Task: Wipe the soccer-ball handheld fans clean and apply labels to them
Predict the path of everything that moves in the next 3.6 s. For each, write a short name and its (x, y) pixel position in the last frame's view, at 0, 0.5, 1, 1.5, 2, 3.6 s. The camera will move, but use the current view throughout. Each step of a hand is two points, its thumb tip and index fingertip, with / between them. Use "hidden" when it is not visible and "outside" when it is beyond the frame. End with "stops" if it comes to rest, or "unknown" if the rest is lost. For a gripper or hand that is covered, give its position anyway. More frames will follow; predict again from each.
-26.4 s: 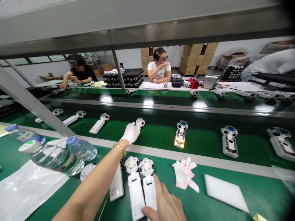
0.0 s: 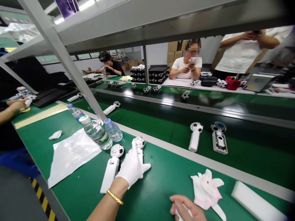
white soccer-ball handheld fan: (137, 157) (156, 170) (177, 184) (179, 191) (179, 195) (180, 128)
small white wiping cloth: hidden (202, 193) (195, 180) (189, 168) (217, 193) hidden
left hand: (149, 164)/(141, 149) (164, 169)/(166, 171) (185, 186)/(186, 189) (184, 188)/(188, 196) (186, 186)/(183, 195) (185, 139)/(180, 127)

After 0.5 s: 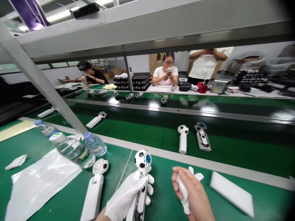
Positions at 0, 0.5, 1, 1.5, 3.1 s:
white soccer-ball handheld fan: (141, 181) (162, 190) (165, 197) (165, 201) (163, 133)
small white wiping cloth: (183, 193) (177, 182) (171, 172) (199, 189) hidden
left hand: (149, 178)/(151, 180) (169, 190)/(171, 193) (169, 192)/(173, 200) (170, 190)/(170, 200) (169, 143)/(163, 132)
right hand: (180, 169)/(173, 170) (155, 162)/(151, 169) (174, 164)/(167, 157) (193, 179)/(192, 183) unknown

